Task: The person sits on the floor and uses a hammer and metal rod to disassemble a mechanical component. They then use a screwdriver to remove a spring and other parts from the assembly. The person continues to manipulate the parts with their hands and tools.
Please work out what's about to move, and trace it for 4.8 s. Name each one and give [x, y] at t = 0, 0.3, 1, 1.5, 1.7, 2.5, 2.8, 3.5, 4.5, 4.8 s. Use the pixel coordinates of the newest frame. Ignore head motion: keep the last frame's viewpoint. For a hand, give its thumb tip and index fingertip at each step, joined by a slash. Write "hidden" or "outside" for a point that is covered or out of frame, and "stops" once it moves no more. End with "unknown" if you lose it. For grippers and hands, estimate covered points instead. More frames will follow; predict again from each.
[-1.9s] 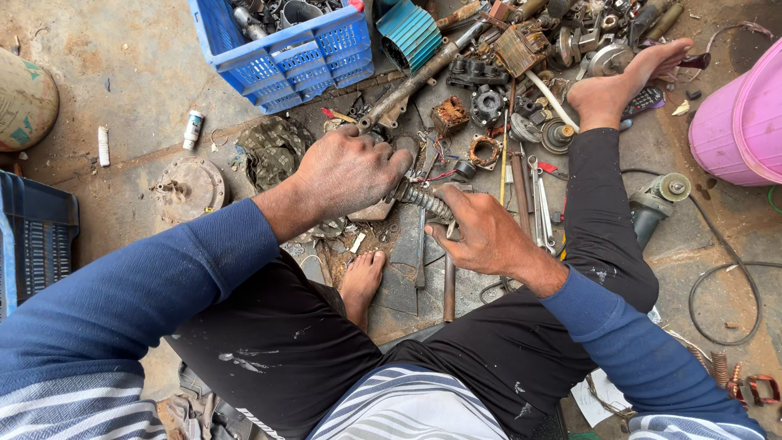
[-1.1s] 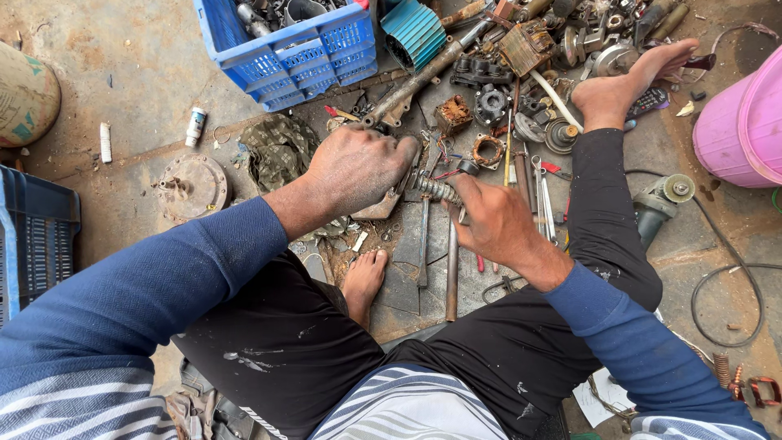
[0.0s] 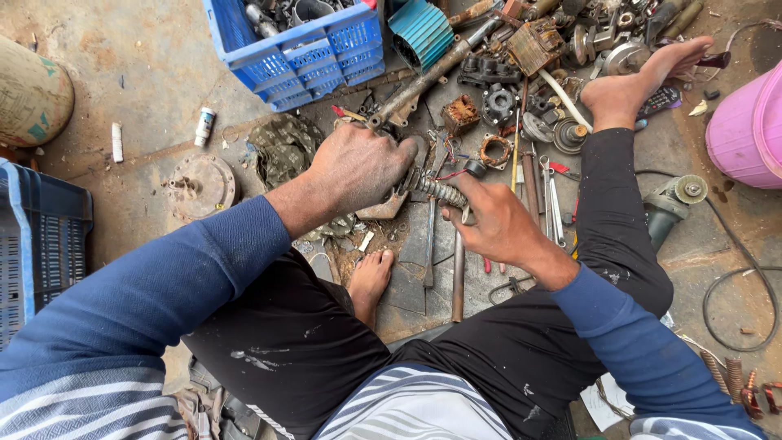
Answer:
dark cylindrical metal housing: [403, 178] [396, 180] [388, 144] [406, 161] [435, 184] [434, 173] stops
shaft with spring and lever: [444, 192] [444, 190] [481, 195] [473, 192] [466, 203] [470, 202] [472, 207] stops
left hand: [388, 169]/[392, 151] [382, 175]/[384, 154] [398, 176]/[396, 129] [426, 195]/[421, 162] [445, 219]/[476, 155] [459, 215]/[465, 159] [456, 221]/[460, 166] [466, 219]/[461, 173] [473, 215]/[473, 173] [454, 216]/[471, 168]
right hand: [445, 215]/[444, 185] [455, 208]/[456, 182] [467, 211]/[477, 191] [458, 215]/[462, 190] [451, 222]/[458, 199] [456, 216]/[459, 197] [461, 232]/[456, 207] [457, 230]/[448, 206] [480, 238]/[447, 219] [469, 232]/[452, 203]

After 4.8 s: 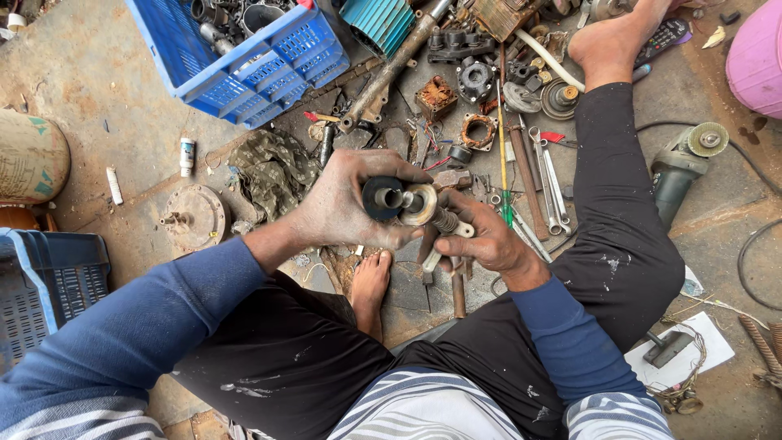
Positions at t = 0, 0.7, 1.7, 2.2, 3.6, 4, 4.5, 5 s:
dark cylindrical metal housing: [384, 198] [379, 195] [375, 193] [368, 179] [365, 203] [360, 197] [348, 170] [317, 152]
shaft with spring and lever: [441, 220] [442, 216] [449, 199] [444, 193] [475, 170] [459, 202] [430, 93] outside
left hand: [411, 238]/[424, 181] [415, 240]/[419, 180] [411, 209]/[412, 188] [414, 214]/[406, 152] [393, 239]/[404, 189] [385, 237]/[384, 167] [369, 207]/[346, 148] [343, 187]/[322, 129]
right hand: [440, 244]/[422, 211] [438, 243]/[428, 197] [450, 220]/[471, 181] [469, 222]/[460, 197] [489, 173]/[472, 181] [473, 207]/[457, 219] [448, 120]/[452, 138] outside

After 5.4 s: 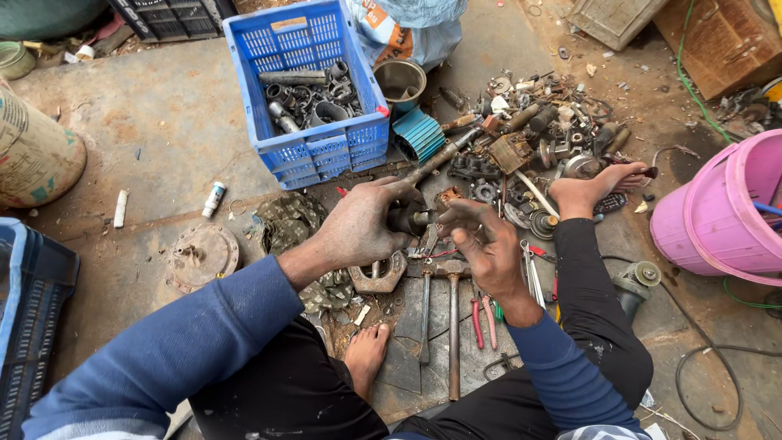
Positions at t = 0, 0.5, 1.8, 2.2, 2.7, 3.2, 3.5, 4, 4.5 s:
dark cylindrical metal housing: [409, 218] [453, 234] [476, 246] [477, 248] [490, 240] [474, 247] [471, 243] [470, 235] [469, 245]
left hand: [406, 242]/[418, 203] [454, 258]/[471, 212] [470, 275]/[491, 227] [465, 271]/[488, 224] [482, 271]/[484, 221] [478, 278]/[485, 228] [483, 280]/[484, 227] [482, 268]/[478, 217] [479, 279]/[472, 224]
right hand: [452, 231]/[452, 203] [467, 246]/[480, 220] [481, 268]/[527, 220] [485, 270]/[544, 223] [501, 263]/[533, 220] [492, 255]/[496, 240] [495, 252]/[497, 241] [489, 260]/[499, 240] [487, 261]/[493, 249]

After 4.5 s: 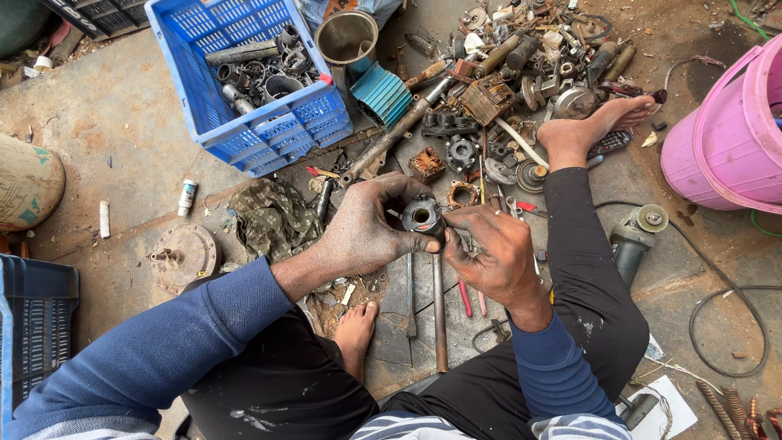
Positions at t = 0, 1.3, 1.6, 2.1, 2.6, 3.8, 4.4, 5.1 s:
dark cylindrical metal housing: [423, 220] [365, 148] [353, 140] [330, 137] [333, 139] [319, 149] [312, 140] [369, 178]
long yellow screwdriver with green handle: [481, 186] [491, 208] [423, 237] [398, 258] [393, 257] [380, 244] [379, 237] [474, 143]
left hand: [434, 254]/[424, 197] [386, 177]/[379, 126] [381, 180]/[367, 118] [369, 172]/[347, 111] [374, 171]/[351, 121] [376, 158]/[354, 152] [333, 139]/[342, 133] [341, 141]/[372, 163]
right hand: [443, 234]/[449, 220] [493, 251]/[487, 251] [444, 318]/[443, 283] [425, 341]/[417, 303] [414, 337]/[412, 301] [402, 308]/[400, 280] [399, 300]/[398, 271] [428, 216]/[425, 210]

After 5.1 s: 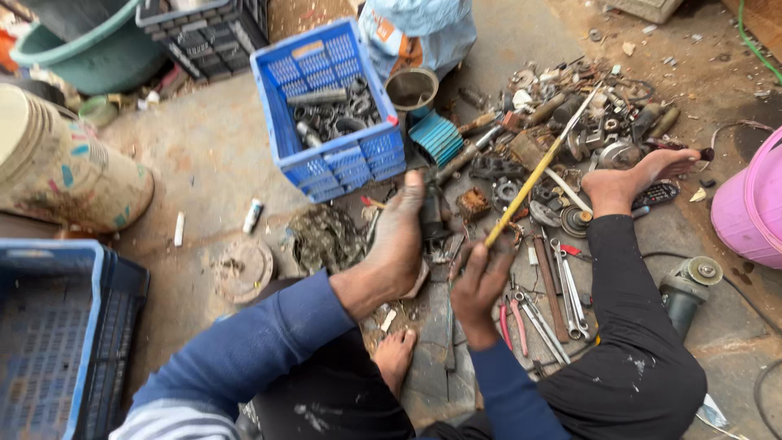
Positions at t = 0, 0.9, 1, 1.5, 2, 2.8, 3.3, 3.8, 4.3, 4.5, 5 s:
dark cylindrical metal housing: [430, 210] [400, 170] [414, 182] [402, 199] [413, 196] [404, 194] [406, 190] [402, 187] [408, 202] [435, 249] [447, 242]
long yellow screwdriver with green handle: [528, 187] [437, 268] [445, 265] [449, 295] [447, 293] [435, 279] [425, 268] [430, 254] [439, 247] [469, 229] [542, 174]
small printed sticker label: hidden hidden [408, 189] [393, 207] [397, 206] [403, 205] hidden hidden hidden hidden hidden
left hand: [409, 177]/[434, 197] [364, 149]/[397, 153] [397, 180]/[407, 163] [393, 163]/[423, 149] [395, 167]/[423, 149] [437, 211]/[401, 154] [385, 173]/[412, 186] [382, 159]/[411, 183] [383, 161]/[415, 204] [429, 198]/[459, 248] [457, 246]/[464, 237]
right hand: [480, 252]/[476, 247] [450, 341]/[453, 303] [454, 338]/[459, 300] [467, 360]/[472, 325] [465, 360]/[470, 326] [445, 344]/[452, 313] [429, 316]/[437, 295] [445, 301]/[448, 288] [462, 292]/[463, 299] [475, 268]/[471, 275] [482, 256]/[477, 250]

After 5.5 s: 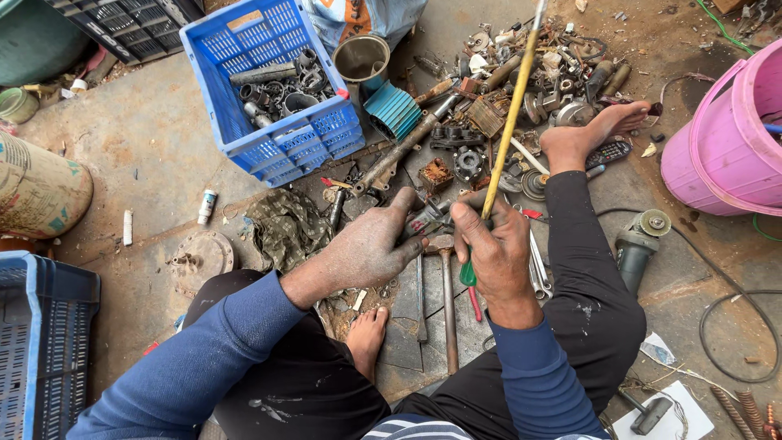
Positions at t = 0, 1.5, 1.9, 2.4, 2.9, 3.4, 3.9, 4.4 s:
dark cylindrical metal housing: [425, 220] [412, 219] [418, 227] [413, 242] [419, 243] [408, 233] [407, 216] [409, 218]
long yellow screwdriver with green handle: [512, 122] [475, 159] [435, 169] [385, 204] [460, 144] [481, 144] [509, 148] [544, 146]
small printed sticker label: [420, 222] [420, 216] [424, 220] [428, 224] [431, 228] [427, 236] [433, 208] [437, 204]
left hand: [420, 243]/[408, 207] [425, 233]/[423, 206] [420, 243]/[423, 213] [423, 251]/[414, 226] [429, 266]/[419, 205] [423, 265]/[403, 214] [439, 241]/[416, 195] [443, 248]/[422, 212]
right hand: [457, 208]/[455, 210] [427, 239]/[435, 231] [433, 234]/[442, 212] [434, 241]/[441, 232] [445, 231]/[449, 233] [444, 234]/[443, 234] [442, 226]/[444, 224] [448, 210]/[448, 214]

